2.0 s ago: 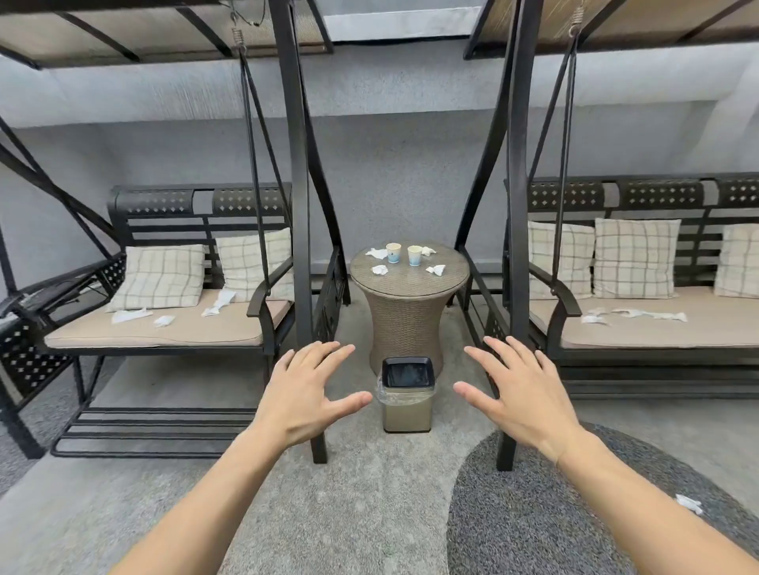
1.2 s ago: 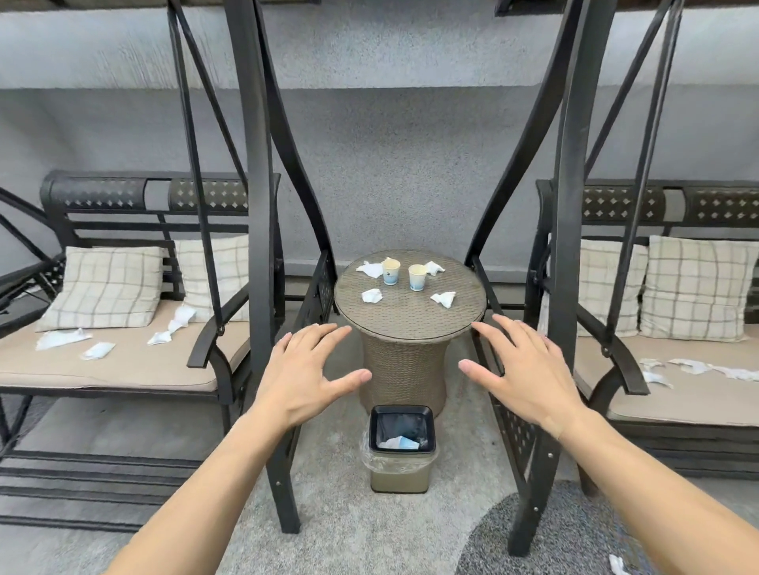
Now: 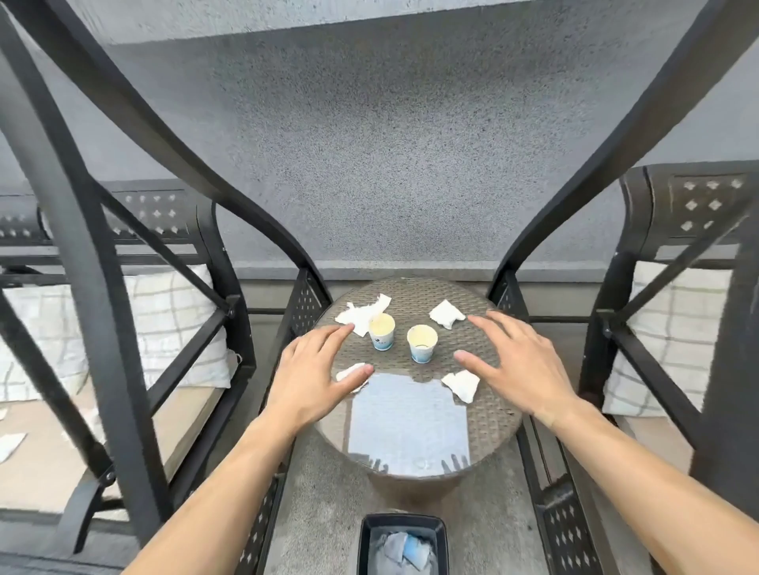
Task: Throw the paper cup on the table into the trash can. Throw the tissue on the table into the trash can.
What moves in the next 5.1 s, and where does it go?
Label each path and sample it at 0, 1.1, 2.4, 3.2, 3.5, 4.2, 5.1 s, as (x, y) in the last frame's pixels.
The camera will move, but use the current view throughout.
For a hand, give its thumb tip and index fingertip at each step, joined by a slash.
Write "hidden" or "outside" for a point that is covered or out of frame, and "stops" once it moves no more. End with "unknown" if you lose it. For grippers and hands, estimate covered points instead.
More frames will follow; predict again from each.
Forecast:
blue and white paper cup: (382, 332) (384, 331) (376, 533) (385, 559) stops
blue and white paper cup: (422, 344) (428, 345) (435, 549) (416, 572) stops
left hand: (370, 364)/(352, 322) (389, 343)/(373, 312) (373, 537)/(360, 489) (376, 567)/(353, 498) (365, 497)/(350, 455) (359, 363)/(352, 338) (374, 332)/(375, 304)
right hand: (459, 352)/(472, 314) (413, 354)/(427, 323) (403, 542)/(420, 491) outside/(436, 515) (417, 515)/(431, 480) (419, 372)/(429, 351) (434, 322)/(442, 302)

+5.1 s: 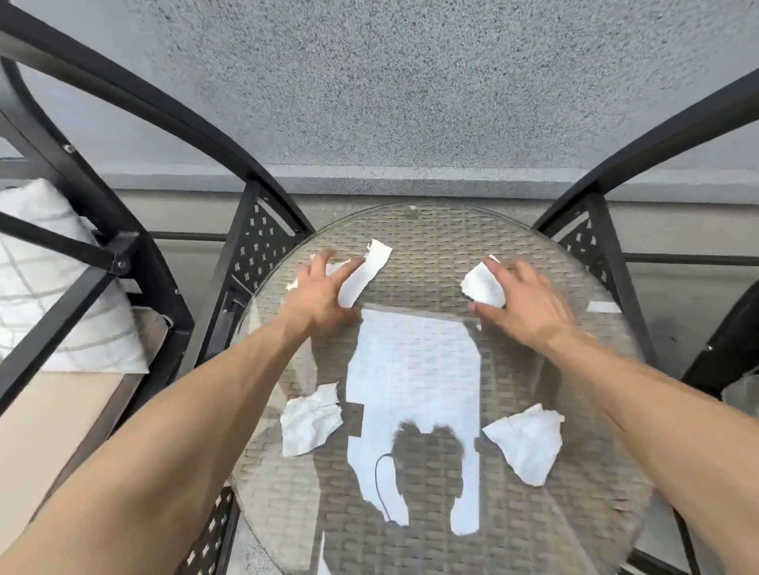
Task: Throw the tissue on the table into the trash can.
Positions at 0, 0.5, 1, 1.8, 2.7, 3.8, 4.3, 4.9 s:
large torn white tissue: (358, 273) (364, 287) (314, 362) (319, 422) outside outside outside hidden
crumpled white tissue: (483, 283) (477, 298) (510, 363) (510, 440) outside outside outside hidden
crumpled white tissue: (311, 420) (311, 420) (311, 420) (323, 428) outside outside outside hidden
crumpled white tissue: (528, 441) (528, 441) (528, 441) (523, 432) outside outside outside hidden
left hand: (358, 314)/(359, 261) (345, 307)/(359, 297) (321, 375)/(321, 369) (311, 440)/(317, 442) outside/(327, 569) outside outside outside
right hand: (470, 303)/(486, 261) (481, 300)/(478, 295) (511, 375)/(504, 360) (508, 456)/(516, 438) outside outside outside outside

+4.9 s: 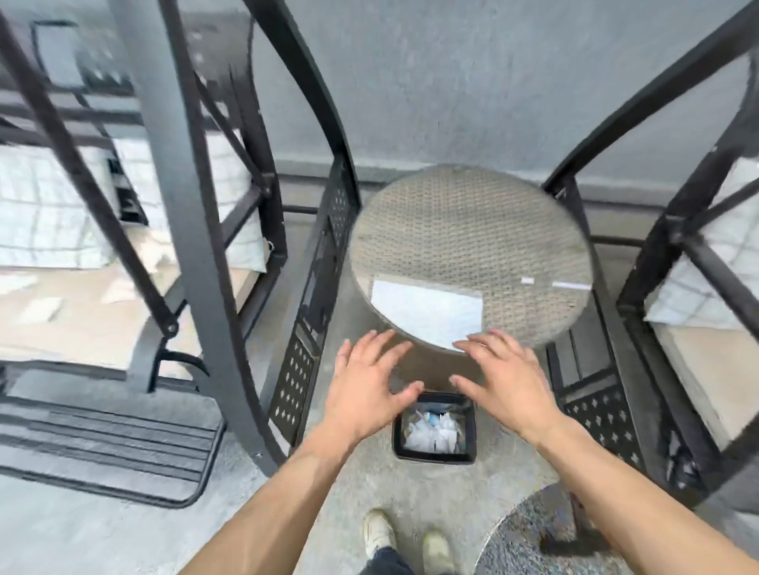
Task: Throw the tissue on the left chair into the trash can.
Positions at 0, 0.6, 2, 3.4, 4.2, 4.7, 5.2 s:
long torn white tissue: (14, 283) (14, 283) (14, 283) (14, 283) (14, 283) (14, 283) (31, 283)
left hand: (421, 381)/(408, 340) (277, 468)/(236, 392) outside outside outside outside (15, 290)/(28, 280)
right hand: (453, 377)/(457, 342) (372, 425)/(364, 357) outside outside outside (7, 310)/(25, 290) (35, 319)/(45, 307)

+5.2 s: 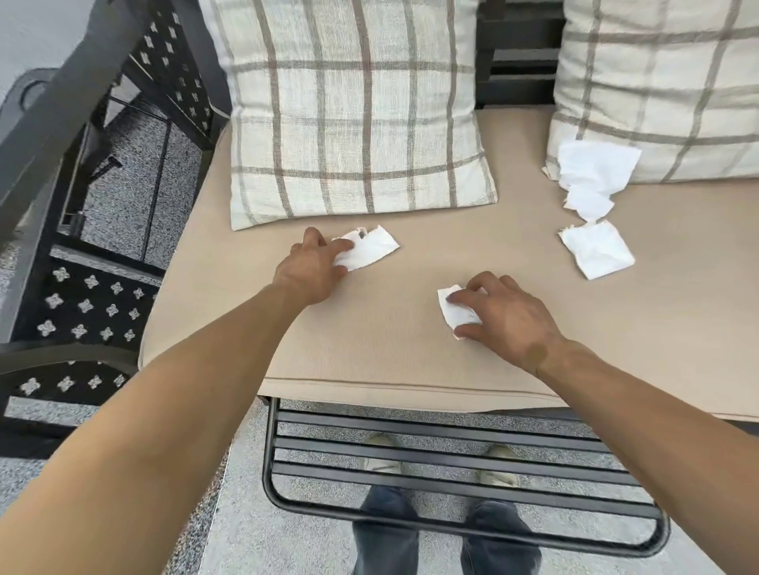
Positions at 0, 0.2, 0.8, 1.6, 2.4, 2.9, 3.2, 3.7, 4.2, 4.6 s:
long torn white tissue: (364, 247) (368, 254) (498, 206) (546, 161) (618, 215) outside hidden hidden hidden hidden
small square white tissue: (457, 308) (454, 316) (593, 268) (576, 263) (715, 247) outside hidden hidden hidden hidden
large crumpled white tissue: (595, 175) (595, 175) (595, 175) (602, 173) (639, 215) outside hidden hidden hidden hidden
small folded white tissue: (598, 249) (598, 249) (598, 249) (578, 242) (718, 239) outside hidden hidden hidden hidden
left hand: (344, 265)/(347, 241) (337, 265)/(346, 258) (470, 216)/(473, 208) (597, 202)/(571, 169) (588, 203)/(602, 200) outside unknown
right hand: (458, 328)/(451, 298) (463, 320)/(450, 311) (601, 276)/(594, 253) (584, 254)/(569, 254) (739, 250)/(711, 230) outside unknown

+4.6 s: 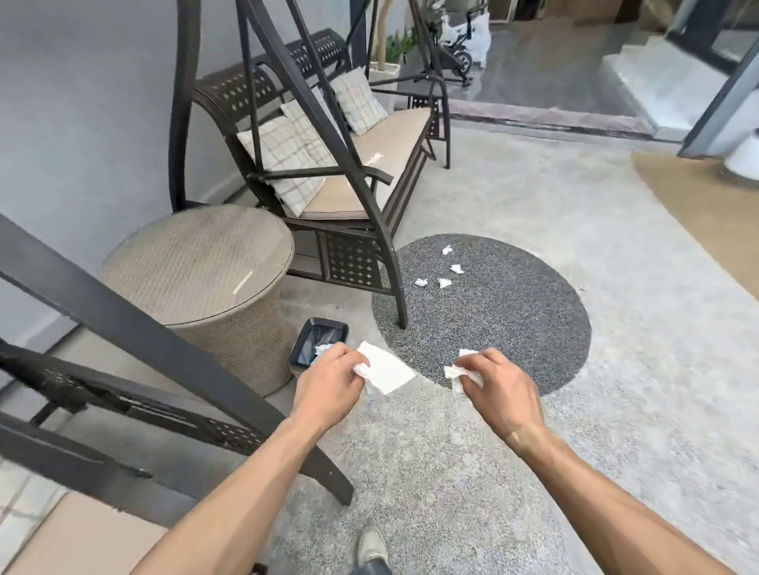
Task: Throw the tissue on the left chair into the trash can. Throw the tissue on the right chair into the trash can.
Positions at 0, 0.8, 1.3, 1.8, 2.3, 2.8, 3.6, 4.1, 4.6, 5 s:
long torn white tissue: (372, 369) (336, 261) (313, 262) (306, 327) (304, 356) (320, 339) hidden hidden hidden hidden
small square white tissue: (459, 373) (379, 244) (339, 239) (324, 304) (323, 338) (324, 332) hidden hidden hidden hidden
large crumpled white tissue: (384, 369) (344, 249) (320, 242) (309, 312) (319, 338) (320, 328) hidden hidden hidden hidden
small folded white tissue: (464, 369) (381, 237) (340, 232) (323, 299) (322, 334) (324, 329) hidden hidden hidden hidden
left hand: (357, 368)/(368, 360) (327, 266)/(333, 259) (307, 267)/(307, 263) (304, 332)/(302, 332) (319, 352)/(314, 349) (323, 341)/(313, 338) (324, 196)/(306, 184) (370, 161)/(358, 148) (459, 139)/(448, 130) (486, 128)/(472, 119)
right hand: (460, 376)/(456, 363) (381, 246)/(377, 240) (341, 239)/(334, 236) (324, 303)/(318, 301) (327, 337)/(320, 335) (327, 333)/(318, 328) (334, 182)/(328, 172) (403, 151)/(406, 140) (501, 139)/(507, 129) (514, 128)/(517, 122)

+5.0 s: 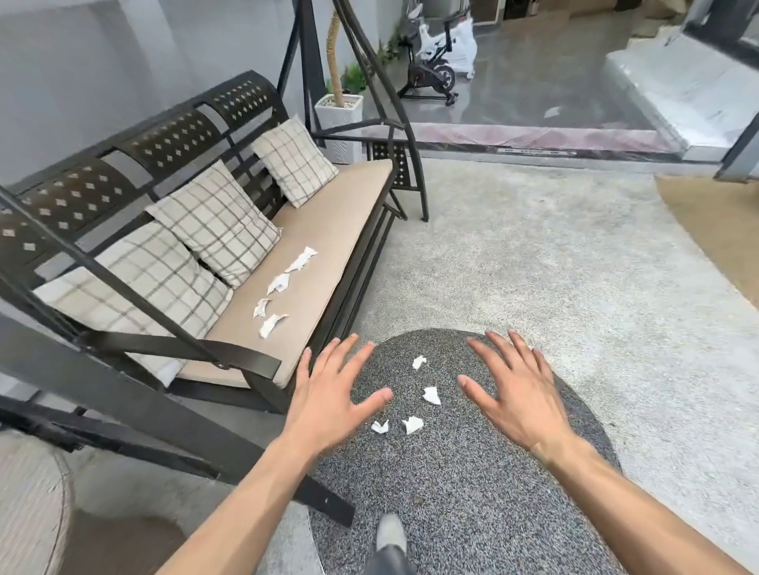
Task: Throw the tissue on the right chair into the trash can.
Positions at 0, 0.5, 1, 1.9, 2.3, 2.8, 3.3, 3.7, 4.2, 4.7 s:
narrow crumpled white tissue: (272, 325) (272, 325) (272, 325) (272, 325) (272, 325) (272, 325) (272, 325) (280, 322) (267, 298) (275, 306)
crumpled white tissue: (279, 283) (279, 283) (279, 283) (279, 283) (279, 283) (279, 283) (279, 283) (273, 285) (274, 268) (297, 263)
left hand: (390, 389)/(371, 337) (383, 263)/(367, 235) (380, 195)/(362, 181) (341, 172)/(314, 171) (282, 196)/(253, 199) (256, 232)/(227, 238) (275, 301)/(253, 309) (279, 317)/(270, 322) (265, 296)/(253, 294) (273, 304)/(268, 303)
right hand: (462, 377)/(473, 337) (430, 256)/(438, 235) (416, 190)/(418, 176) (360, 161)/(349, 154) (301, 178)/(289, 175) (272, 211)/(261, 208) (279, 270)/(269, 269) (281, 289)/(275, 290) (279, 269)/(267, 267) (305, 262)/(300, 263)

